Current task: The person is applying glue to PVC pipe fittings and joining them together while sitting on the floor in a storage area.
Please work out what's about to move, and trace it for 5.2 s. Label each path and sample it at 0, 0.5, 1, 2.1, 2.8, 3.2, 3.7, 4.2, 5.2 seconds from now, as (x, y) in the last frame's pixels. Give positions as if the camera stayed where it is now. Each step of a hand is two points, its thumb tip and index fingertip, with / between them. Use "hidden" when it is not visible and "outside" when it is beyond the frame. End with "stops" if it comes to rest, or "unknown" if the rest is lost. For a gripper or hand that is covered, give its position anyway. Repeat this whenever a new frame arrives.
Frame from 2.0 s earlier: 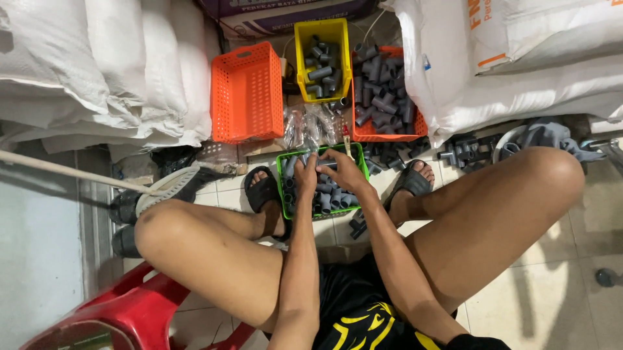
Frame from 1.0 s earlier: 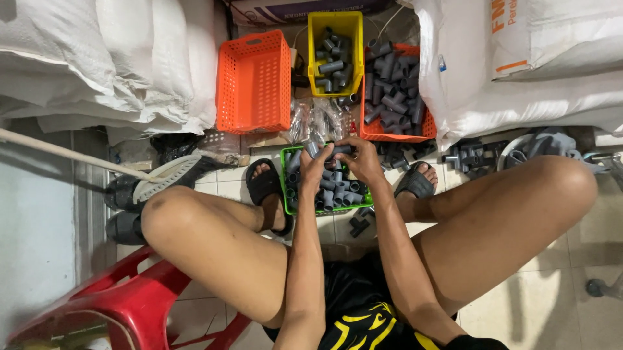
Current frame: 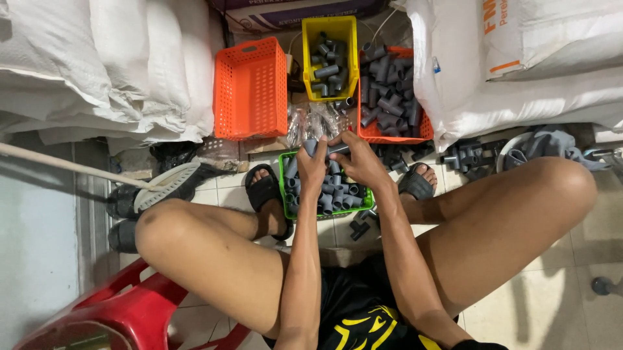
right hand: (332, 159)/(332, 148) (329, 153)/(334, 151) (335, 146)/(337, 159) (333, 148)/(336, 158) (331, 149)/(336, 158) (332, 148)/(337, 156) (331, 150)/(336, 159) (332, 147)/(335, 157) (339, 146)/(338, 132)

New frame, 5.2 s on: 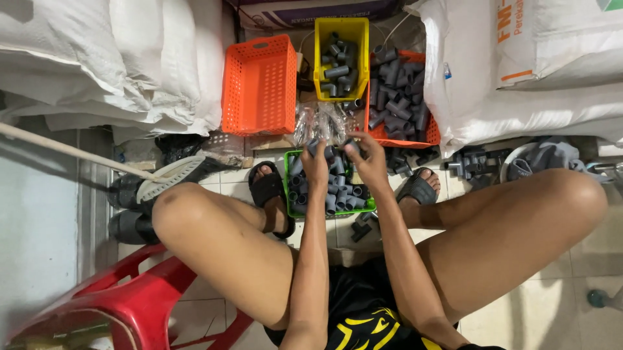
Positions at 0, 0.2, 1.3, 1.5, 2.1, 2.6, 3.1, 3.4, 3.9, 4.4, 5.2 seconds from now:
gray PVC tee fitting: (317, 149) (323, 147) (319, 146) (326, 148) (329, 156) (317, 153) (319, 154) (324, 155) (332, 141) (318, 138) (311, 142)
dark gray PVC pipe piece: (352, 148) (371, 144) (345, 141) (348, 136) (351, 156) (344, 157) (341, 159) (353, 151) (366, 144) (366, 138) (342, 140)
left hand: (323, 139)/(324, 143) (332, 140)/(331, 145) (319, 134)/(332, 152) (312, 134)/(329, 143) (327, 140)/(329, 148) (326, 140)/(321, 148) (318, 134)/(321, 144) (305, 128)/(317, 134) (322, 136)/(320, 137) (320, 131)/(326, 139) (329, 136)/(321, 140)
right hand: (347, 146)/(347, 132) (359, 135)/(361, 139) (341, 144)/(338, 148) (342, 148)/(341, 151) (332, 164)/(345, 168) (334, 165)/(342, 167) (330, 167)/(343, 170) (334, 161)/(347, 164) (343, 145)/(350, 141) (356, 134)/(349, 137) (340, 143)/(334, 143)

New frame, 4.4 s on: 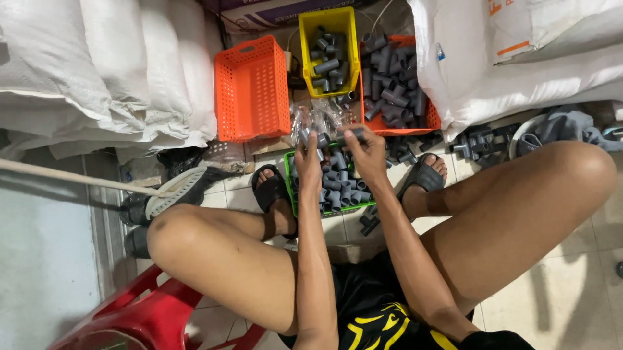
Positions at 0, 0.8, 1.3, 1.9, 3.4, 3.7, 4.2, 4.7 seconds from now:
gray PVC tee fitting: (310, 139) (303, 144) (307, 143) (308, 145) (318, 155) (318, 154) (326, 160) (317, 168)
dark gray PVC pipe piece: (356, 135) (333, 140) (338, 142) (337, 148) (349, 155) (347, 155) (349, 162) (381, 141)
left hand: (311, 132)/(319, 139) (320, 136)/(314, 140) (319, 132)/(322, 140) (319, 135)/(321, 147) (328, 150)/(329, 158) (331, 151)/(327, 158) (317, 143)/(313, 148) (312, 173)/(308, 163)
right hand: (346, 132)/(340, 135) (330, 143)/(324, 144) (336, 145)/(334, 138) (330, 151)/(326, 143) (341, 152)/(343, 165) (339, 152)/(340, 165) (339, 163)/(338, 166) (382, 133)/(386, 126)

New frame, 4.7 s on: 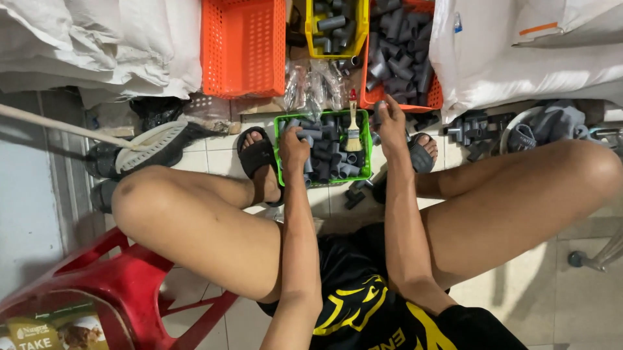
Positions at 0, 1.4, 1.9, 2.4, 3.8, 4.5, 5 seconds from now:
paintbrush with red-tipped handle: (353, 124) (353, 117) (354, 127) (374, 111) (363, 114) (346, 124) (357, 121)
gray PVC tee fitting: hidden hidden (317, 172) (318, 127) (320, 121) (318, 127) (327, 120)
left hand: (302, 139)/(299, 128) (331, 157)/(333, 159) (335, 174)/(327, 168) (324, 125)/(318, 128) (320, 114)/(322, 113) (332, 120)/(322, 112) (331, 126)/(330, 95)
right hand: (383, 103)/(387, 96) (350, 125)/(347, 140) (341, 134)/(350, 133) (353, 112)/(352, 112) (339, 111)/(343, 108) (327, 120)/(326, 117) (336, 112)/(338, 109)

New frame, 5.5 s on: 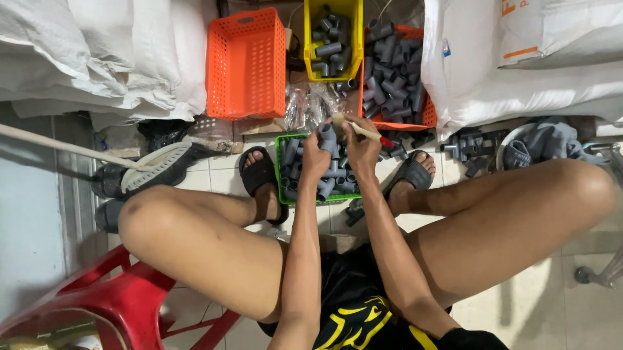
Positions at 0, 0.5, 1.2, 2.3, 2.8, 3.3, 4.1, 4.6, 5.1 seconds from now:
paintbrush with red-tipped handle: (361, 130) (370, 119) (337, 145) (353, 138) (346, 151) (343, 158) (330, 149) (346, 141) (354, 138)
gray PVC tee fitting: (328, 138) (327, 139) (316, 140) (315, 144) (324, 149) (316, 142) (312, 137) (312, 131) (316, 140)
left hand: (333, 133)/(332, 124) (330, 139)/(335, 133) (326, 143)/(330, 138) (320, 133)/(321, 130) (323, 122)/(324, 126) (321, 125)/(313, 138) (310, 129)/(311, 113) (312, 121)/(303, 111) (311, 125)/(320, 133)
right hand: (343, 123)/(343, 117) (346, 120)/(346, 117) (318, 146)/(319, 142) (329, 138)/(328, 135) (330, 137)/(326, 134) (330, 137)/(324, 135) (322, 140)/(317, 135) (339, 129)/(330, 128) (342, 130)/(335, 129)

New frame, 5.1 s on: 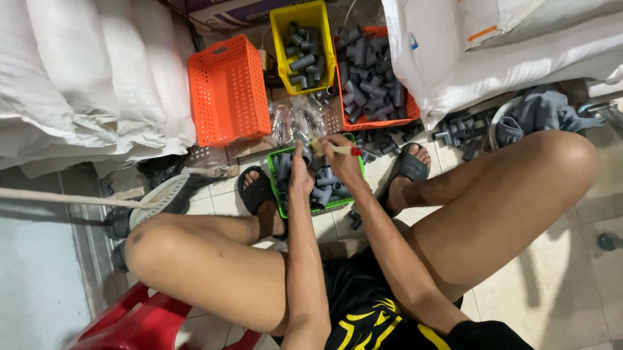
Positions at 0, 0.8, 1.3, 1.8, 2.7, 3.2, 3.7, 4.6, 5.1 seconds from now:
paintbrush with red-tipped handle: (337, 149) (334, 141) (319, 149) (310, 157) (326, 147) (331, 138) (329, 148) (335, 139) (326, 149)
gray PVC tee fitting: (306, 155) (304, 154) (299, 162) (297, 163) (310, 145) (309, 151) (296, 144) stops
left hand: (298, 141)/(309, 147) (291, 137)/(304, 130) (289, 143)/(304, 133) (296, 137)/(308, 134) (302, 137)/(311, 130) (297, 135)/(305, 138) (300, 139)/(292, 143) (303, 138)/(305, 132) (302, 144)/(309, 140)
right hand: (323, 143)/(318, 143) (316, 143)/(318, 136) (305, 154)/(309, 153) (300, 153)/(299, 154) (311, 146)/(312, 143) (311, 136)/(311, 134) (308, 140)/(307, 138) (313, 133)/(314, 130) (307, 144)/(305, 141)

